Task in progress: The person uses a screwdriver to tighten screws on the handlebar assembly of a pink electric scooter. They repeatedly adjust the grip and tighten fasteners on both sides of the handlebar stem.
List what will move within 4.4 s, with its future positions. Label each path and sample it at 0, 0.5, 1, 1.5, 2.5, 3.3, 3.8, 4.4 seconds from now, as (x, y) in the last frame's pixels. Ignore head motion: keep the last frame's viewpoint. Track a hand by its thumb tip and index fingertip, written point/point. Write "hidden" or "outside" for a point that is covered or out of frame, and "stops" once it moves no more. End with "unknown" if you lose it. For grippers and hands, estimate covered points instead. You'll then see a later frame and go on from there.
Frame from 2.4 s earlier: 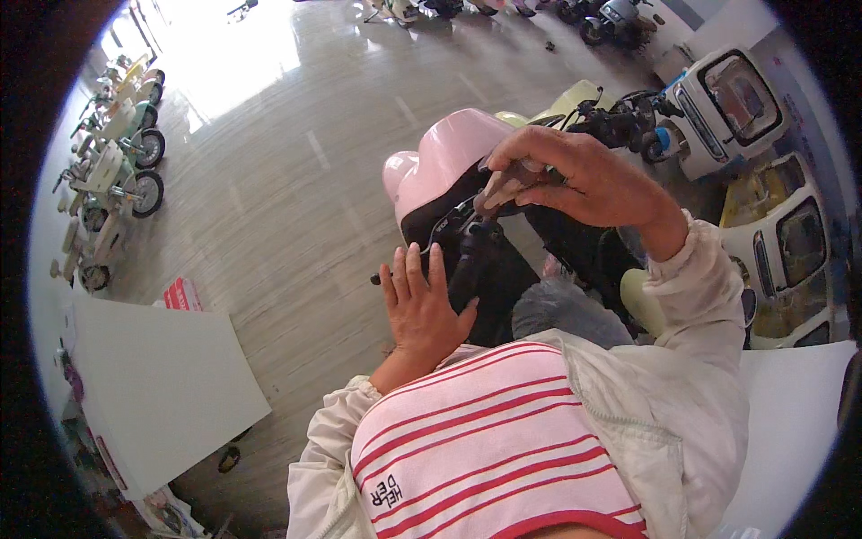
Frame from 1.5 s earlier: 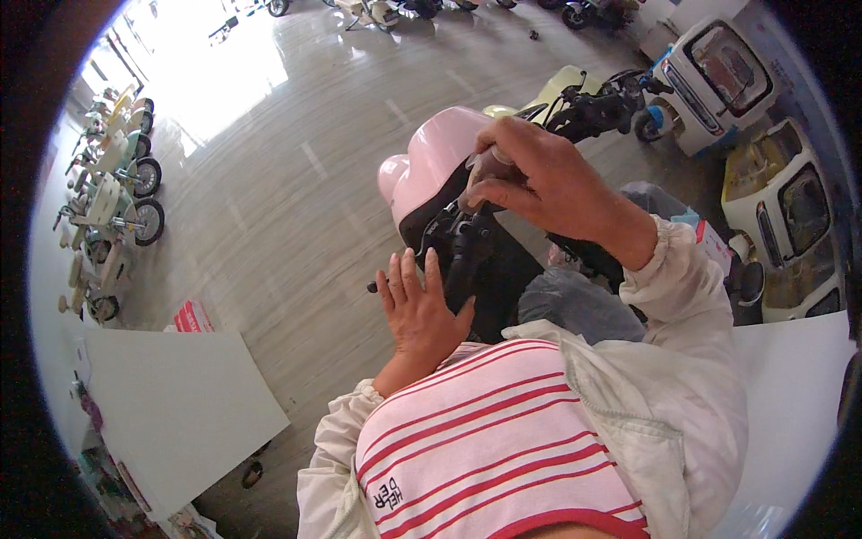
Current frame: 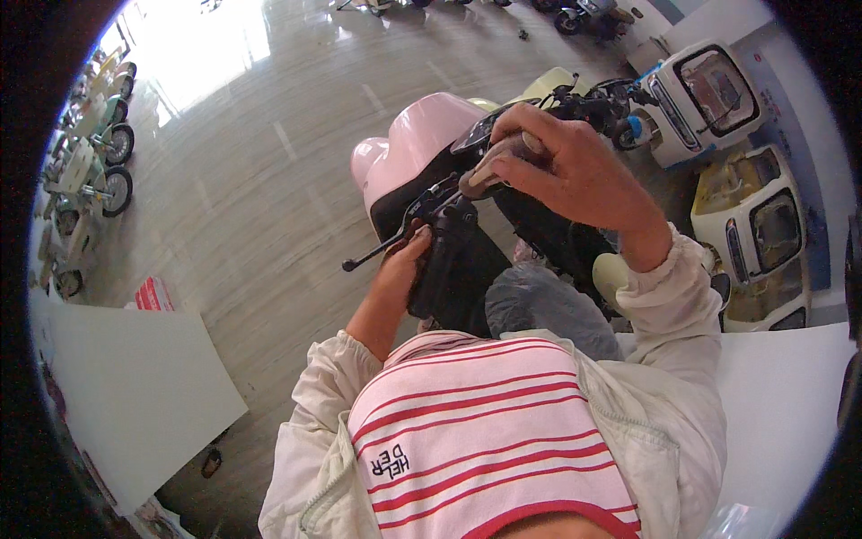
brown-handled screwdriver: (485, 175) (479, 172) (486, 169) (484, 166) (469, 160) (615, 229) (605, 236) (594, 213)
black handlebar assembly of the pink scooter: (455, 199) (450, 198) (455, 199) (457, 201) (479, 209) (536, 175) (546, 177) (550, 180)
left hand: (422, 224)/(435, 222) (430, 229)/(438, 230) (432, 233)/(442, 235) (429, 228)/(440, 234) (384, 264)/(396, 266) (433, 242)/(440, 215) (432, 237)/(433, 213) (446, 249)/(446, 238)
right hand: (504, 162)/(505, 139) (513, 171)/(490, 149) (503, 149)/(515, 124) (488, 174)/(491, 132) (457, 168)/(461, 125) (651, 219)/(650, 201) (633, 231)/(630, 211) (621, 216)/(622, 189)

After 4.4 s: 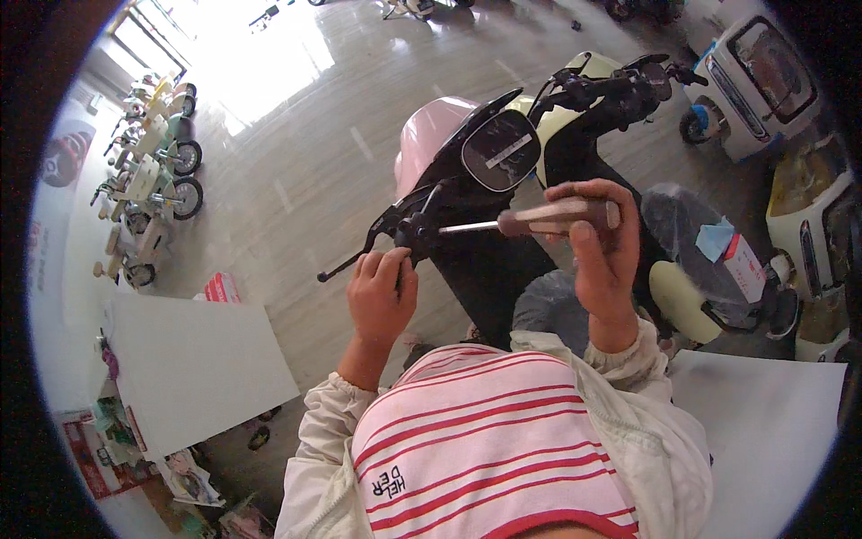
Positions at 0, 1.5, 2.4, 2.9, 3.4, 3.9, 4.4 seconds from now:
brown-handled screwdriver: (535, 221) (355, 190) (359, 186) (372, 191) (363, 187) (356, 183) (381, 178)
black handlebar assembly of the pink scooter: (455, 189) (362, 228) (364, 232) (375, 224) (395, 223) (392, 226) (404, 208)
left hand: (407, 263)/(405, 253) (428, 273)/(425, 265) (429, 274)/(425, 264) (355, 217)/(348, 205) (358, 214)/(359, 211) (362, 218)/(362, 217) (366, 218)/(366, 219)
right hand: (572, 222)/(582, 184) (350, 208)/(349, 166) (352, 199)/(355, 158) (366, 203)/(379, 166) (364, 196)/(360, 161) (345, 191)/(361, 159) (386, 159)/(400, 115)

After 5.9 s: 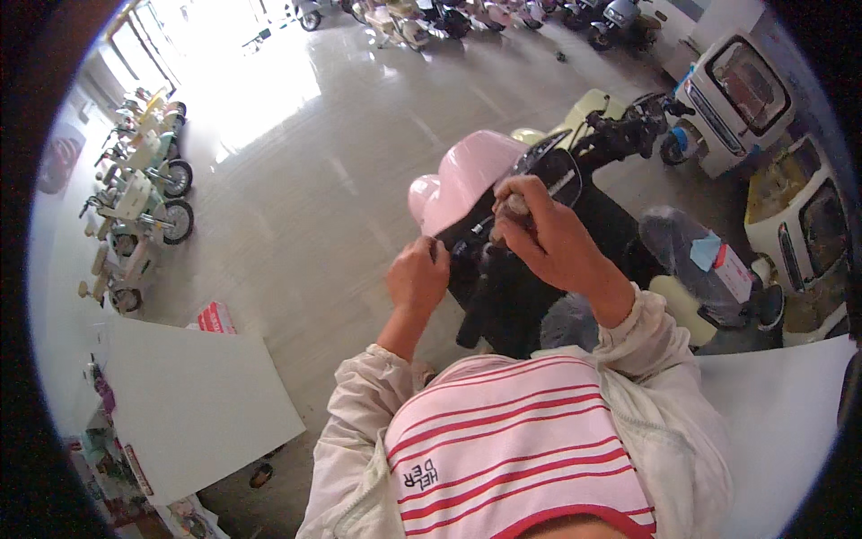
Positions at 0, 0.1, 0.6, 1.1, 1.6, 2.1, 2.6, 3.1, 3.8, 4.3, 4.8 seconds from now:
brown-handled screwdriver: (508, 218) (507, 214) (509, 220) (511, 215) (503, 215) (561, 200) (544, 211) (517, 213) (510, 213) (504, 215) (556, 199)
black handlebar assembly of the pink scooter: (493, 243) (492, 240) (492, 241) (494, 240) (491, 242) (506, 224) (504, 232) (496, 239) (494, 242) (490, 246) (506, 225)
right hand: (503, 225)/(505, 196) (502, 226)/(504, 195) (501, 230)/(510, 196) (502, 228)/(512, 193) (496, 228)/(504, 197) (559, 194)/(580, 156) (535, 213)/(553, 177) (507, 225)/(515, 190) (504, 221)/(507, 192) (496, 223)/(502, 195) (558, 193)/(573, 161)

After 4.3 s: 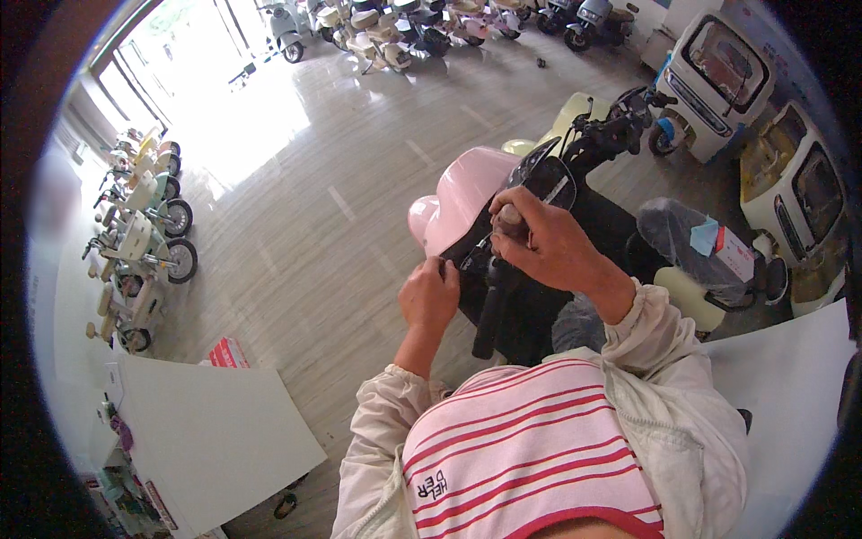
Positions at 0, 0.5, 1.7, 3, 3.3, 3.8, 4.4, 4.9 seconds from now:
brown-handled screwdriver: (506, 228) (554, 207) (538, 221) (530, 209) (545, 213) (552, 216) (535, 211) (505, 220)
black handlebar assembly of the pink scooter: (496, 259) (508, 237) (503, 254) (504, 248) (507, 244) (506, 247) (502, 256) (499, 264)
right hand: (499, 236)/(502, 209) (555, 201)/(565, 169) (527, 229)/(538, 193) (521, 203)/(535, 164) (543, 204)/(554, 168) (549, 211)/(562, 175) (522, 224)/(529, 185) (495, 236)/(498, 202)

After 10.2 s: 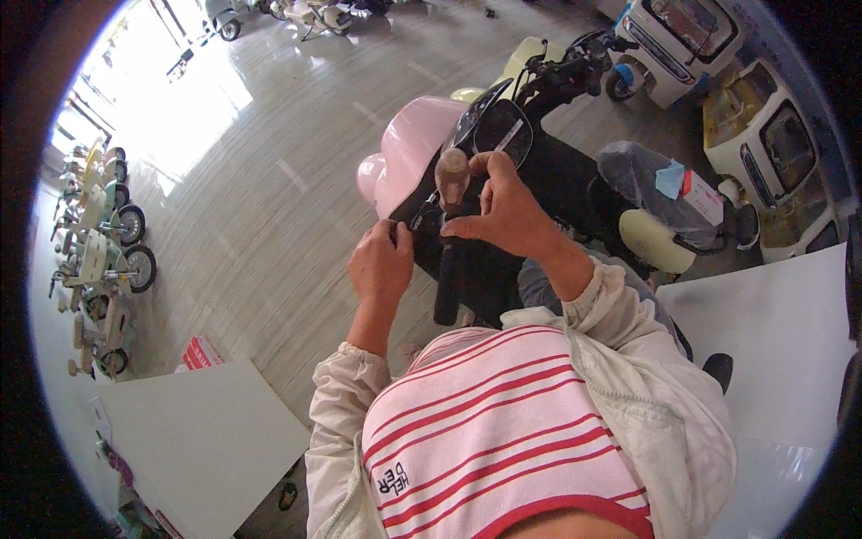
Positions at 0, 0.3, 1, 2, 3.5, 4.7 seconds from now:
brown-handled screwdriver: (453, 179) (454, 178) (459, 183) (440, 188) (443, 202) (439, 193)
black handlebar assembly of the pink scooter: (458, 216) (457, 221) (457, 225) (458, 190) (458, 196) (455, 189)
right hand: (454, 216)/(467, 167) (453, 219)/(466, 162) (449, 232)/(464, 176) (462, 212)/(454, 171) (458, 223)/(438, 170) (456, 216)/(443, 160)

